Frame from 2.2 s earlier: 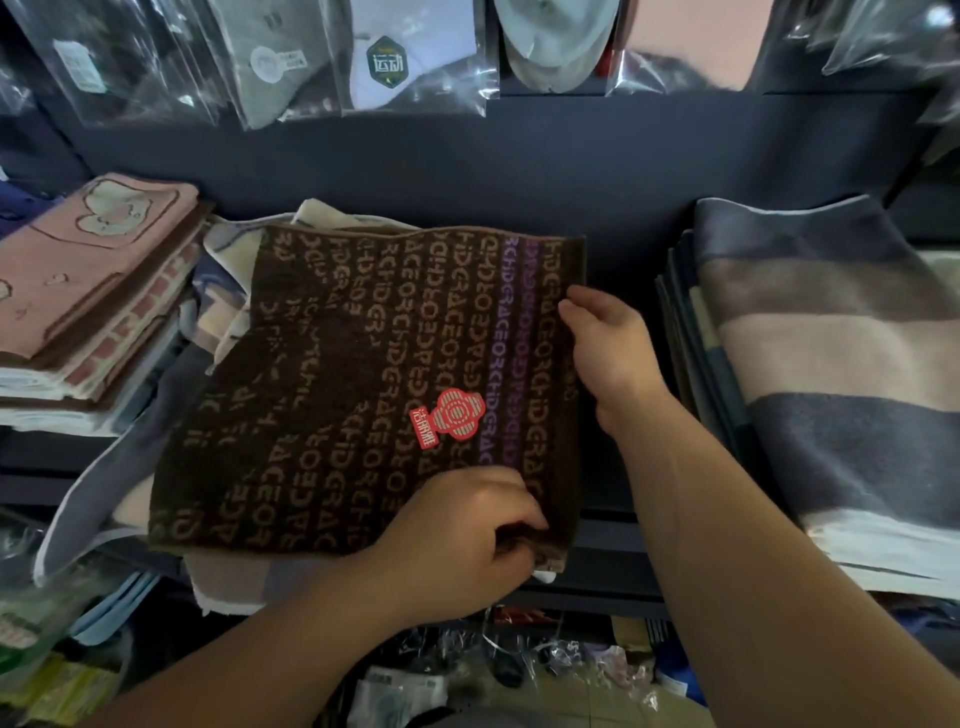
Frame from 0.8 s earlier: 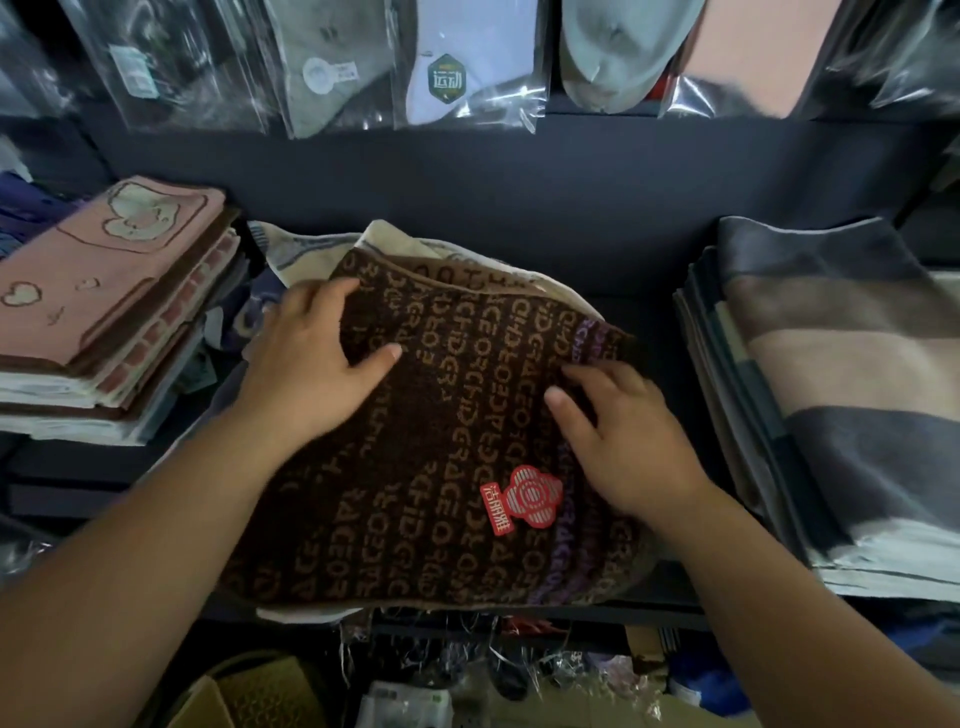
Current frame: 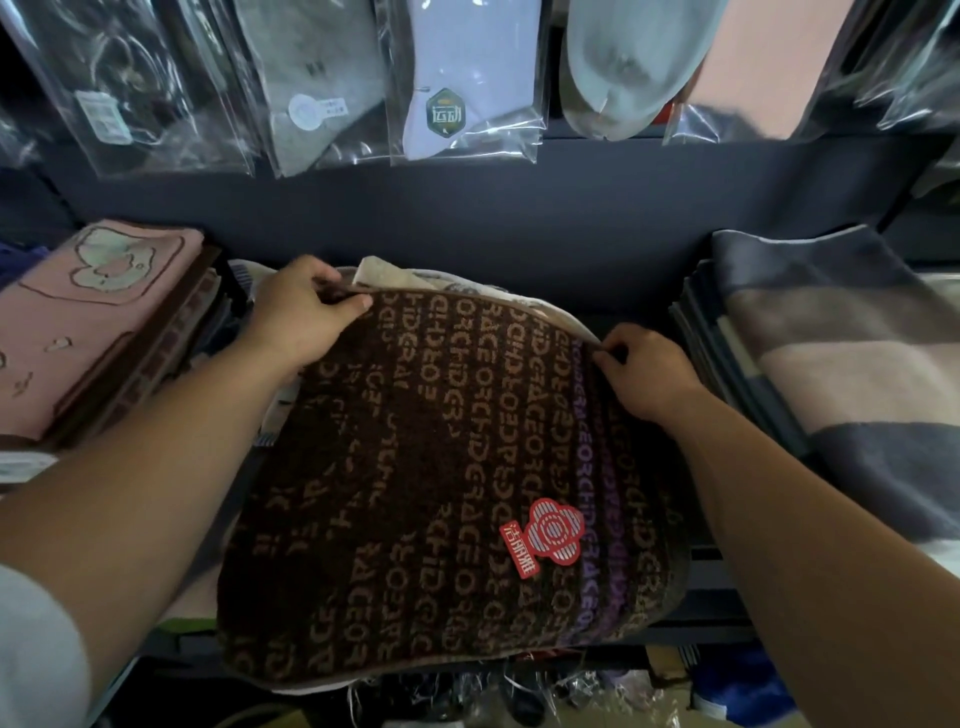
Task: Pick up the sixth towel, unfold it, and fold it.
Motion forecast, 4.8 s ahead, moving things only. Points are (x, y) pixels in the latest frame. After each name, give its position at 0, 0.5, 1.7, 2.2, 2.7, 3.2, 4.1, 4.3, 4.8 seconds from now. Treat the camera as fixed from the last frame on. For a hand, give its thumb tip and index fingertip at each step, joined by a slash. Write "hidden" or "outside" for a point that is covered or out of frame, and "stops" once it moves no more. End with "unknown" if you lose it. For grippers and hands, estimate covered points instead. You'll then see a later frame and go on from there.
brown lettered towel: (450, 473) (463, 461) (461, 473) (566, 456) (610, 438) (606, 482) (512, 517) (508, 516) (499, 509)
left hand: (370, 296)/(348, 284) (363, 274)/(348, 279) (368, 426)/(386, 377) (603, 528)/(572, 416) (668, 560)/(668, 506) (608, 471)/(594, 443) (456, 452)/(443, 434) (489, 403)/(424, 340) (447, 327)/(437, 330)
right hand: (596, 353)/(600, 359) (606, 320)/(622, 301) (479, 463)/(478, 397) (511, 345)/(501, 314) (632, 256)/(612, 263) (619, 376)/(643, 344) (556, 435)/(564, 395) (572, 385)/(591, 359) (567, 345)/(565, 352)

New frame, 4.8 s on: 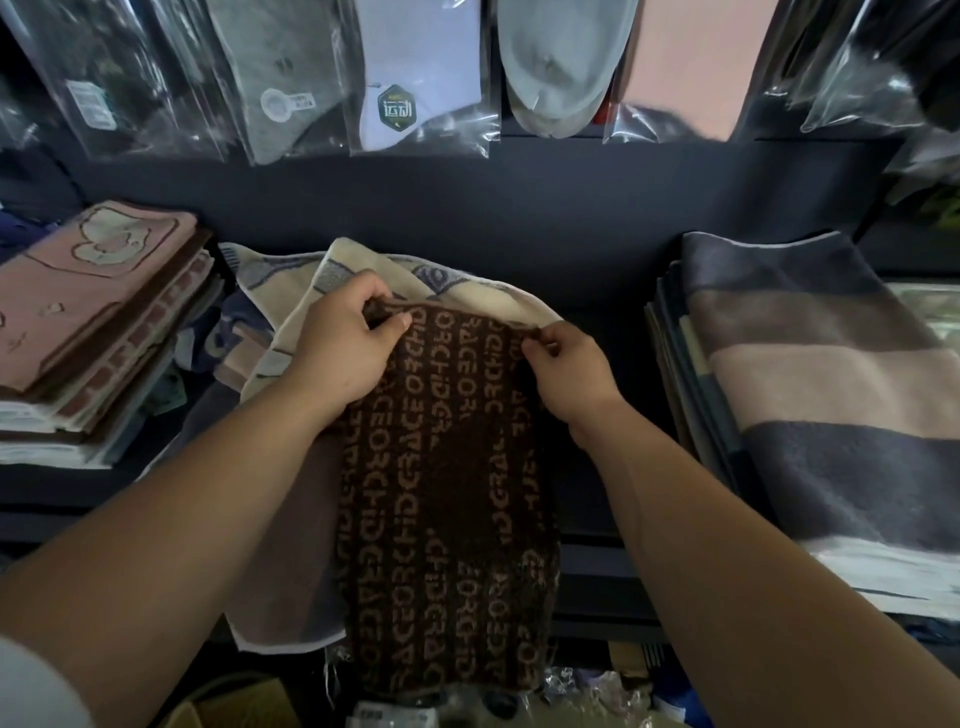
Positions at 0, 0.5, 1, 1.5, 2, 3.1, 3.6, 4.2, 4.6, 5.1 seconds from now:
brown lettered towel: (447, 488) (451, 492) (462, 484) (585, 552) (865, 662) (845, 399) (846, 377) (863, 388) (867, 388) (849, 384)
left hand: (407, 312)/(396, 314) (464, 363)/(476, 313) (543, 318)/(515, 326) (518, 309)/(491, 325) (629, 340)/(584, 368) (780, 256)/(741, 252) (816, 228)/(808, 205) (827, 222)/(820, 197) (805, 246)/(831, 195) (866, 327)/(845, 261)
right hand: (526, 337)/(525, 344) (505, 352)/(499, 360) (517, 427)/(525, 392) (655, 678)/(634, 617) outside outside (930, 460)/outside outside (945, 501)/(951, 504) (774, 413)/(861, 340)

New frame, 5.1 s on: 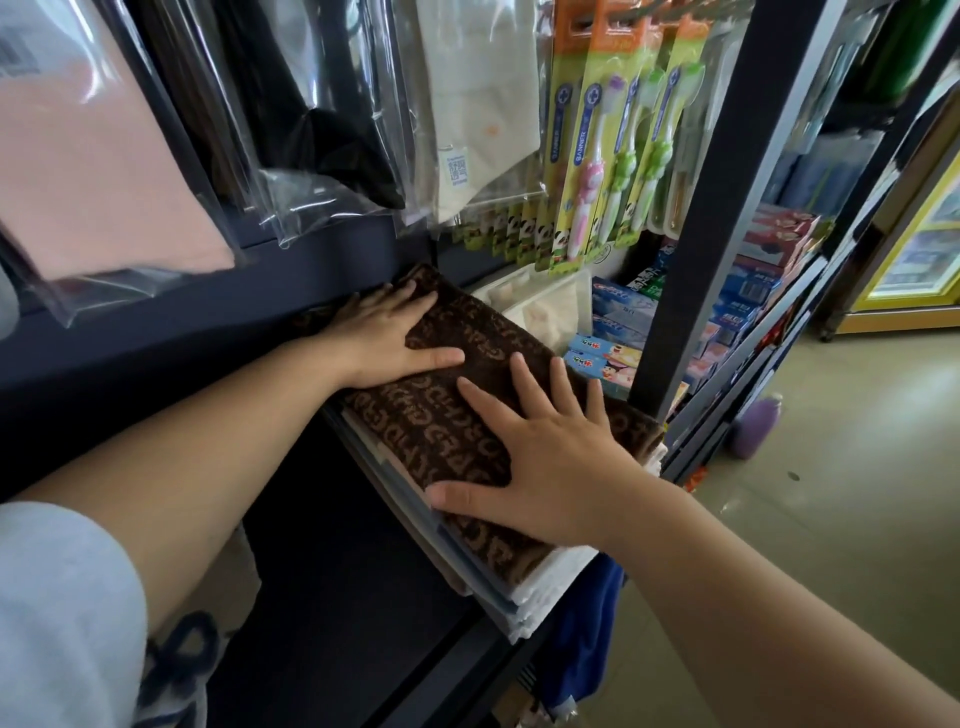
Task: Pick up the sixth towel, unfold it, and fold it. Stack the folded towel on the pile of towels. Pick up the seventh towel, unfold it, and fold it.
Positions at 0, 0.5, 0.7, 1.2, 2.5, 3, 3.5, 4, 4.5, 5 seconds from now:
brown lettered towel: (473, 413) (476, 417) (471, 416) (465, 385) (474, 372) stops
cream and blue Hello towel: (195, 638) (195, 638) (195, 638) (195, 638) outside outside outside outside outside outside
left hand: (464, 351)/(434, 292) (473, 337)/(445, 292) (459, 335)/(430, 299) (351, 483)/(294, 457) outside outside outside outside outside outside
right hand: (430, 488)/(462, 371) (447, 497)/(473, 373) (455, 493)/(473, 375) (452, 510)/(429, 410) outside outside outside outside (231, 454)/(244, 498) outside

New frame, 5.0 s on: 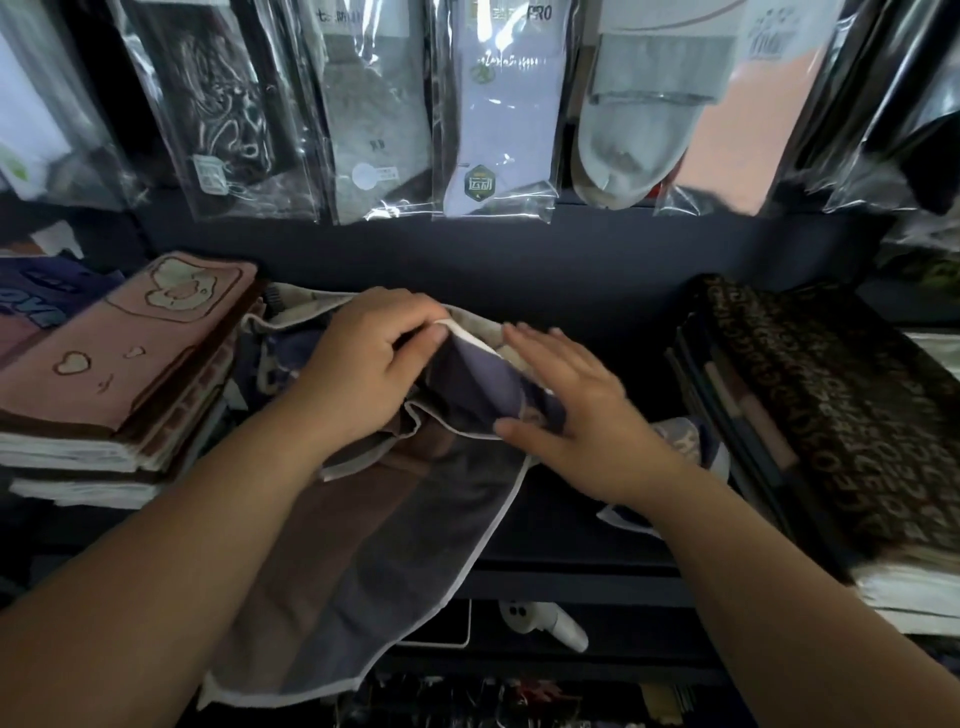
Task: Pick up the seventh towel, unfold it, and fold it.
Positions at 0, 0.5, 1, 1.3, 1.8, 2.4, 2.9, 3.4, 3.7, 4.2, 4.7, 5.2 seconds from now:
cream and blue Hello towel: (477, 368) (492, 360) (506, 380) (525, 373) (513, 378) (510, 421) (449, 522) (445, 475) (449, 476) (431, 473) (412, 483) (408, 484)
left hand: (440, 320)/(444, 333) (405, 433)/(389, 370) (411, 413)/(388, 398) (414, 403)/(403, 392) (240, 247)/(259, 280) outside (265, 345)/(243, 384) (259, 245)/(215, 257) (319, 299)/(295, 301) (202, 413)/(166, 371) (164, 487)/(139, 491) (142, 533)/(138, 567)
right hand: (498, 420)/(501, 338) (598, 321)/(619, 355) (614, 362)/(641, 393) (669, 339)/(667, 367) (722, 324)/(746, 355) (958, 206)/(844, 291) (603, 450)/(625, 445) (654, 321)/(648, 318) (628, 335)/(629, 319) (397, 484)/(411, 399) stops

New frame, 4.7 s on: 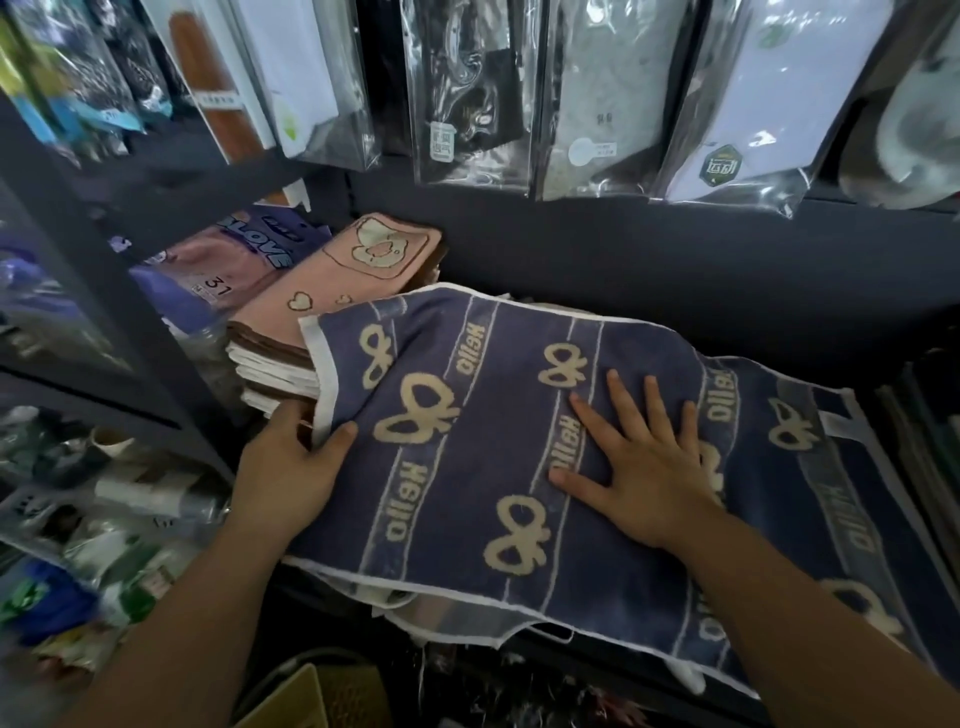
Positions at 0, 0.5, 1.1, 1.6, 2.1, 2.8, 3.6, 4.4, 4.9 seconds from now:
cream and blue Hello towel: (570, 473) (564, 472) (566, 472) (575, 475) (614, 480) (611, 476) (652, 475) (641, 489) (623, 466)
left hand: (352, 423)/(331, 421) (328, 458)/(321, 486) (291, 376)/(295, 401) (315, 326)/(319, 341) (469, 485)/(466, 436) (453, 500)/(447, 441) (560, 508)/(553, 513) (528, 474)/(505, 473) (492, 505)/(502, 511)
right hand: (556, 470)/(577, 386) (552, 464)/(572, 385) (554, 464)/(574, 387) (552, 462)/(575, 385) (544, 428)/(564, 385) (476, 396)/(472, 383) (664, 270)/(642, 282) (662, 380)/(677, 339) (465, 390)/(512, 369)

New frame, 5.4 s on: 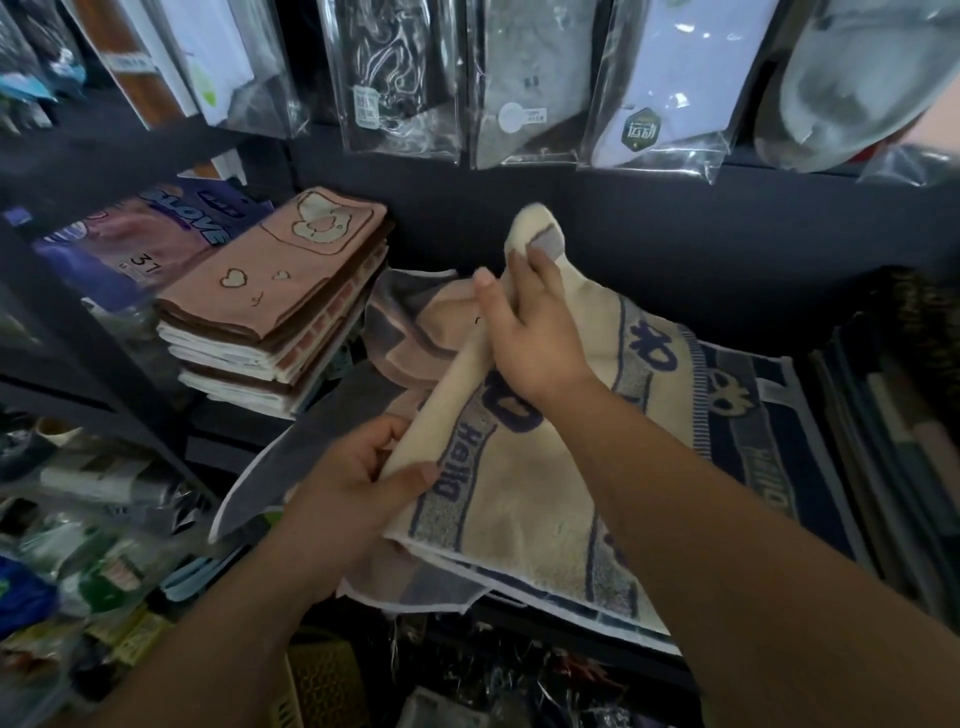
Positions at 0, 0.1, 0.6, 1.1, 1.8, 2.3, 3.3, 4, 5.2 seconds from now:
cream and blue Hello towel: (562, 450) (542, 425) (464, 429) (481, 426) (490, 430) (530, 409) (554, 436) (549, 437) (540, 453)
left hand: (431, 463)/(435, 450) (401, 427)/(409, 417) (277, 435)/(273, 440) (485, 487)/(451, 492) (532, 551)/(504, 535) (567, 505)/(540, 510) (733, 599)/(721, 612) (750, 625)/(736, 638) (475, 365)/(462, 357)
right hand: (483, 272)/(514, 252) (466, 222)/(500, 208) (347, 311)/(359, 294) (553, 373)/(569, 324) (550, 379)/(567, 318) (617, 288)/(624, 258) (711, 345)/(713, 326) (722, 385)/(699, 364) (583, 430)/(619, 363)

